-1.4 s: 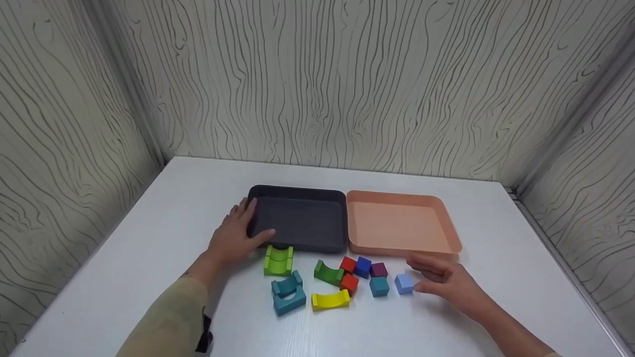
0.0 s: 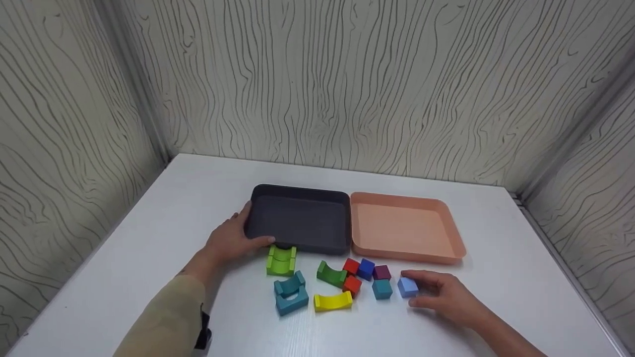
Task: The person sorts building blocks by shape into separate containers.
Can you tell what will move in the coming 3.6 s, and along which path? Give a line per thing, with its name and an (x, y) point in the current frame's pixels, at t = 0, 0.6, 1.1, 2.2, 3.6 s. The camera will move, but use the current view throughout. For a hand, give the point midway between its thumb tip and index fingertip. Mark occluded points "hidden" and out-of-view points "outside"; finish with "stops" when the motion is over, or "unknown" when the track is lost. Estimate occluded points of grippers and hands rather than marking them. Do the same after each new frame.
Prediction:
light blue cube: (408, 287) (408, 286) (407, 286) (366, 217) (294, 189)
right hand: (409, 294) (411, 292) (412, 291) (372, 226) (301, 196)

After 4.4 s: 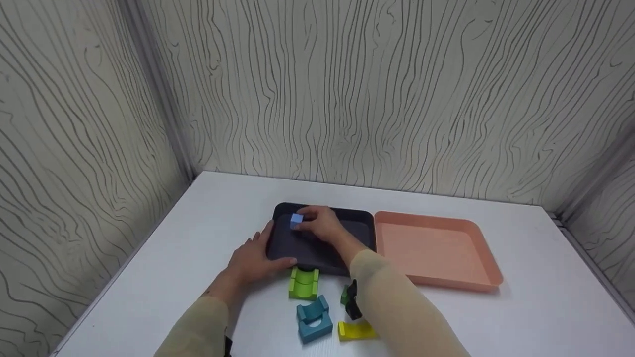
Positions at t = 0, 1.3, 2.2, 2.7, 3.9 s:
right hand: (304, 228) (297, 229) (332, 211) (359, 214) (427, 272)

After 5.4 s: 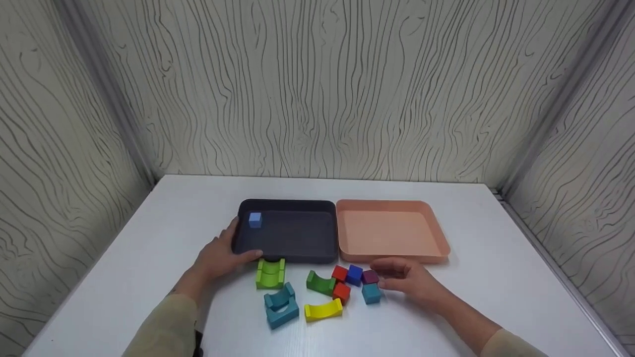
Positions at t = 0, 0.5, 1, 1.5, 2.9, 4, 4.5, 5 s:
purple cube: (370, 277) (370, 279) (374, 279) (375, 279) (377, 274) (374, 260) (359, 245) (339, 225)
right hand: (382, 280) (381, 283) (384, 281) (382, 284) (385, 278) (382, 264) (368, 250) (348, 232)

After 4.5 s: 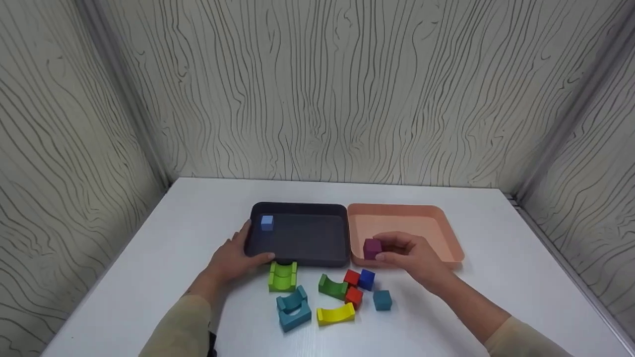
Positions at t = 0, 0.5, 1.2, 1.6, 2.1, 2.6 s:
purple cube: (372, 249) (352, 229) (320, 200) (309, 190) (300, 190) (296, 195)
right hand: (381, 254) (360, 236) (330, 207) (317, 197) (309, 197) (306, 200)

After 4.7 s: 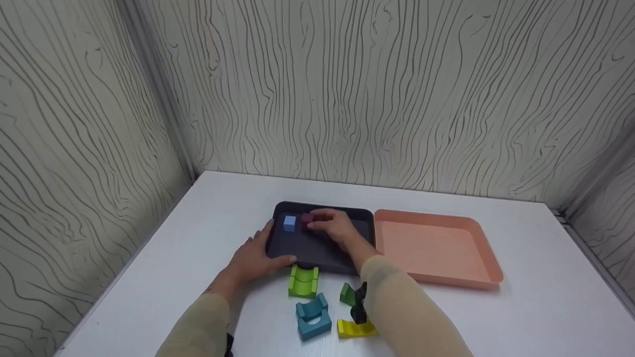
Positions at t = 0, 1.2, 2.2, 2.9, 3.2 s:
right hand: (317, 228) (317, 228) (316, 229) (316, 218) (322, 208)

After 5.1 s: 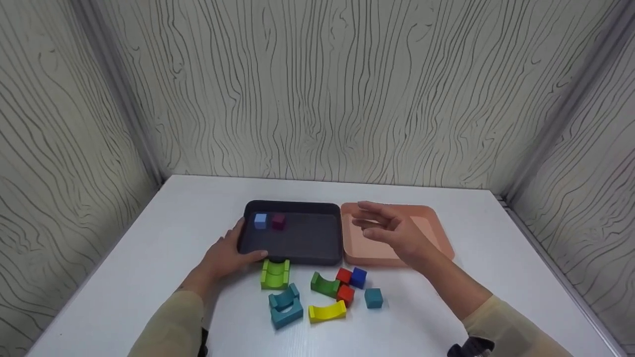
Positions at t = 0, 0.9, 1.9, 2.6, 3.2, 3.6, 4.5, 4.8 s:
right hand: (368, 226) (387, 255) (388, 286) (386, 293) stops

